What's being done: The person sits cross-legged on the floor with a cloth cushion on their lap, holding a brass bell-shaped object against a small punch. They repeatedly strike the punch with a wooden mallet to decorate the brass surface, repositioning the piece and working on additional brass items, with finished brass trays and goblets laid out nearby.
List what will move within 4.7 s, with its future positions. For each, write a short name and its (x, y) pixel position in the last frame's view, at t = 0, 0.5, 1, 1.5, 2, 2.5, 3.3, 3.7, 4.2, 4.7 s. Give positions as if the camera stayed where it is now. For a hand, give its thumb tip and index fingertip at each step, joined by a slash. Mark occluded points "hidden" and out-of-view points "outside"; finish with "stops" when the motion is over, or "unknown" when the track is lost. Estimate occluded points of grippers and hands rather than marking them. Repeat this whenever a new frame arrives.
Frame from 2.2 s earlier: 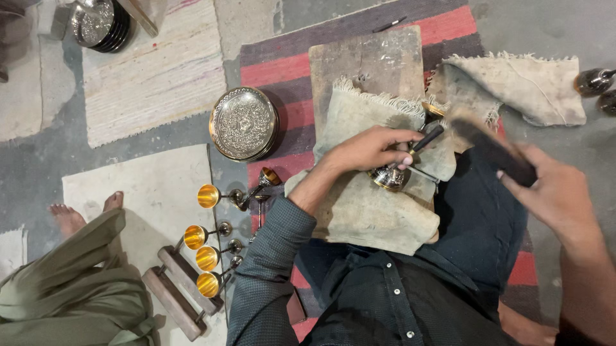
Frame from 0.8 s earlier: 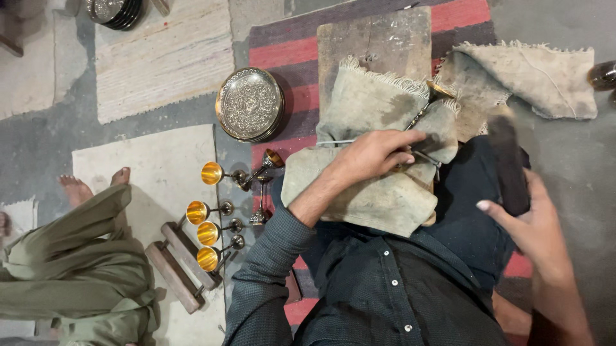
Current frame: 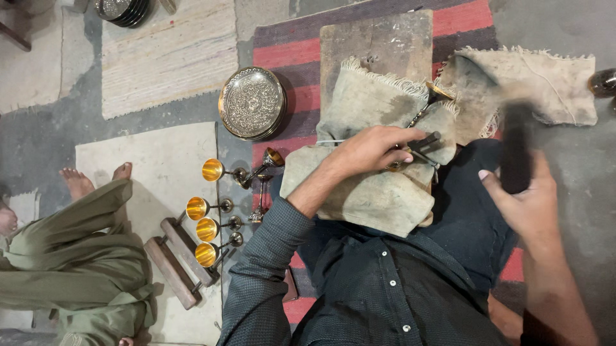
dark wooden mallet stick: (517, 142) (533, 138) (485, 158) (529, 160) (495, 167) (536, 171) (502, 171) (499, 151) (526, 115) (478, 120)
small dark engraving punch: (422, 143) (425, 143) (428, 144) (431, 146) (434, 147) (436, 148) (432, 145) (409, 130) (410, 131) (414, 128)
engraved black and brass goblet: (411, 130) (413, 129) (413, 130) (413, 131) (416, 131) (416, 131) (417, 129) (412, 144) stops
left hand: (413, 159)/(425, 133) (412, 159)/(427, 135) (413, 161)/(431, 136) (416, 161)/(434, 138) (418, 160)/(441, 139) (419, 162)/(440, 141) (417, 158)/(435, 137) (405, 153)/(412, 121) stops
right hand: (485, 171)/(509, 159) (490, 171)/(515, 162) (490, 185)/(505, 161) (494, 184)/(523, 166) (494, 191)/(510, 169) (503, 184)/(525, 173) (522, 211)/(537, 179) (489, 192)/(523, 149) (513, 147)/(532, 106) (514, 150)/(516, 109)

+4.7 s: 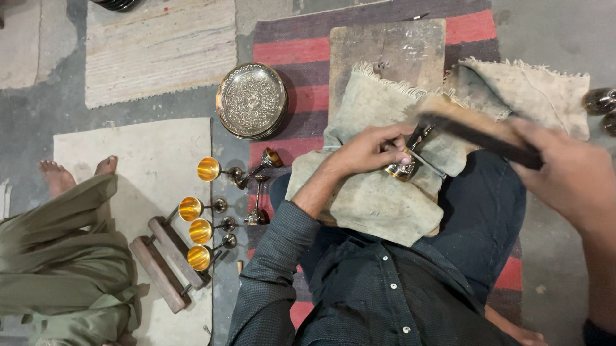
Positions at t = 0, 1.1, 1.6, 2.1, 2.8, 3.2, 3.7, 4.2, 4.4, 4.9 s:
dark wooden mallet stick: (480, 131) (503, 140) (499, 122) (494, 127) (486, 130) (570, 99) (574, 111) (569, 117) (504, 132) (495, 136)
right hand: (514, 162)/(519, 123) (534, 170)/(543, 139) (514, 163)/(519, 127) (517, 163)/(525, 127) (514, 163)/(521, 125) (510, 153)/(534, 138) (521, 140)/(555, 128) (529, 147)/(563, 119) (524, 164)/(534, 133) (521, 165)/(530, 135)

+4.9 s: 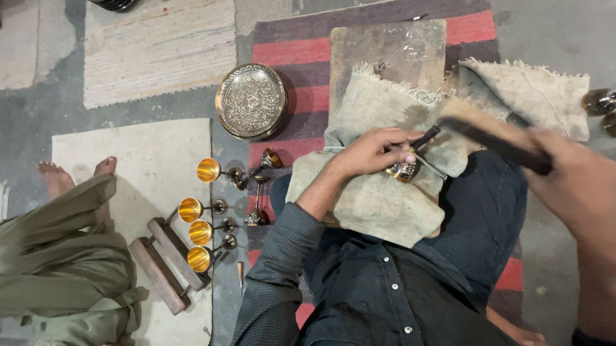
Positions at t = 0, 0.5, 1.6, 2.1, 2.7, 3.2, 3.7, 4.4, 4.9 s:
dark wooden mallet stick: (496, 136) (509, 131) (497, 151) (511, 127) (506, 123) (495, 114) (484, 114) (486, 123) (494, 112)
small dark engraving punch: (424, 138) (424, 138) (416, 135) (418, 134) (419, 126) stops
left hand: (416, 160)/(426, 135) (414, 160)/(426, 135) (407, 157)/(421, 131) (407, 157)/(421, 129) (411, 151)/(421, 123) stops
right hand: (521, 166)/(531, 136) (509, 164)/(534, 142) (501, 189)/(526, 157) (503, 164)/(529, 119) (516, 162)/(528, 124) (501, 156)/(512, 116) (500, 154)/(507, 114) (504, 157)/(509, 119) (498, 152)/(505, 117)

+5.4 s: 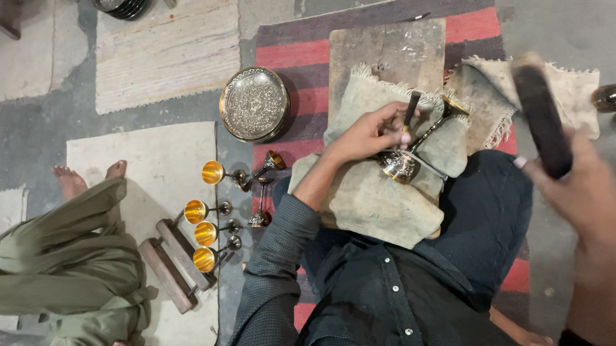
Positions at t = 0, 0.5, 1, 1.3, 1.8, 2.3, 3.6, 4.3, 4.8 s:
dark wooden mallet stick: (543, 119) (527, 141) (489, 68) (526, 97) (566, 184) (550, 147) (542, 146) (562, 146) (519, 177)
small dark engraving punch: (410, 112) (413, 122) (402, 131) (424, 143) (435, 146) (437, 145) (429, 135) (434, 139) (442, 147)
left hand: (408, 139)/(417, 113) (411, 147)/(421, 119) (401, 158)/(405, 130) (416, 166)/(426, 135) (422, 166)/(437, 137) (425, 165)/(441, 136) (419, 158)/(430, 127) (425, 162)/(436, 137) (427, 166)/(446, 142)
right hand: (520, 165)/(551, 143) (505, 180)/(527, 160) (452, 109)/(483, 91) (476, 141)/(510, 119) (527, 185)/(561, 162) (512, 177)/(538, 163) (520, 185)/(558, 165) (514, 191)/(545, 185) (496, 199)/(519, 179)

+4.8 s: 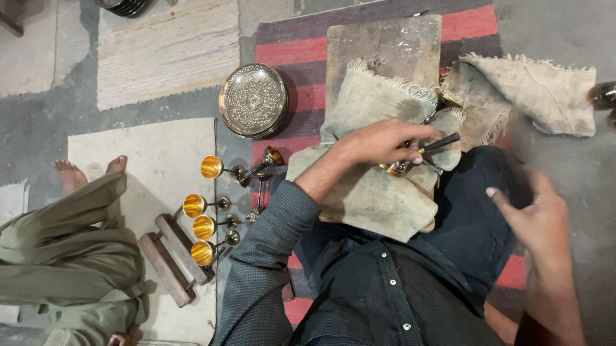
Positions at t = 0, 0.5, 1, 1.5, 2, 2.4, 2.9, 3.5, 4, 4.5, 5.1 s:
dark wooden mallet stick: (515, 173) (524, 166) (555, 171) (497, 169) (523, 165) (504, 161) (505, 156) (536, 127) (563, 122) (544, 129) (506, 151)
small dark engraving punch: (439, 143) (440, 143) (441, 143) (442, 144) (436, 137) (440, 139) (436, 130) stops
left hand: (424, 162)/(443, 138) (424, 161)/(443, 137) (425, 162)/(445, 138) (425, 163)/(447, 138) (424, 159)/(439, 131) (426, 158)/(441, 131) (422, 151)/(436, 126) (421, 149)/(438, 127) (421, 149)/(437, 127) (422, 149)/(437, 126) (423, 156)/(437, 128)
right hand: (492, 195)/(515, 175) (491, 186)/(515, 173) (498, 185)/(521, 170) (491, 192)/(511, 170) (500, 194)/(530, 171) (498, 187)/(518, 164) (514, 189)/(534, 163) (501, 156)/(529, 135) (516, 152)/(540, 136) (501, 166)/(529, 145) (508, 183)/(536, 160)

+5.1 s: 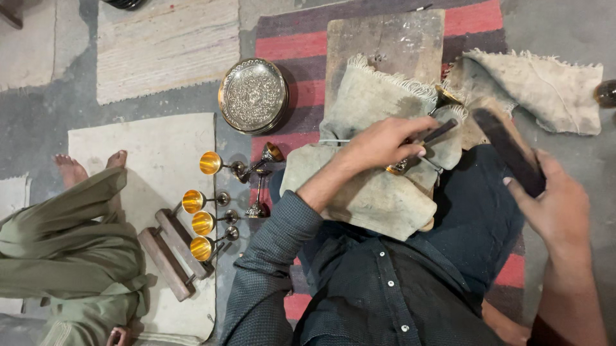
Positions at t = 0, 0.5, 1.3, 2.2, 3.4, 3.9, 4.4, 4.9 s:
dark wooden mallet stick: (508, 149) (545, 126) (494, 149) (509, 143) (429, 70) (538, 112) (510, 169) (568, 152)
small dark engraving punch: (438, 132) (440, 131) (442, 132) (422, 140) (364, 133) (430, 152) stops
engraved black and brass goblet: (409, 154) (408, 153) (410, 153) (410, 150) (410, 140) (415, 146) stops
left hand: (424, 153)/(438, 126) (423, 153)/(437, 126) (427, 152)/(441, 124) (413, 160)/(422, 132) (366, 153)/(369, 126) (419, 166)/(435, 141) stops
right hand: (509, 182)/(538, 158) (498, 163)/(530, 149) (493, 173)/(515, 151) (518, 176)/(532, 144) (444, 110)/(464, 79) (489, 158)/(525, 134) (527, 203)/(547, 175) (525, 189)/(556, 164)

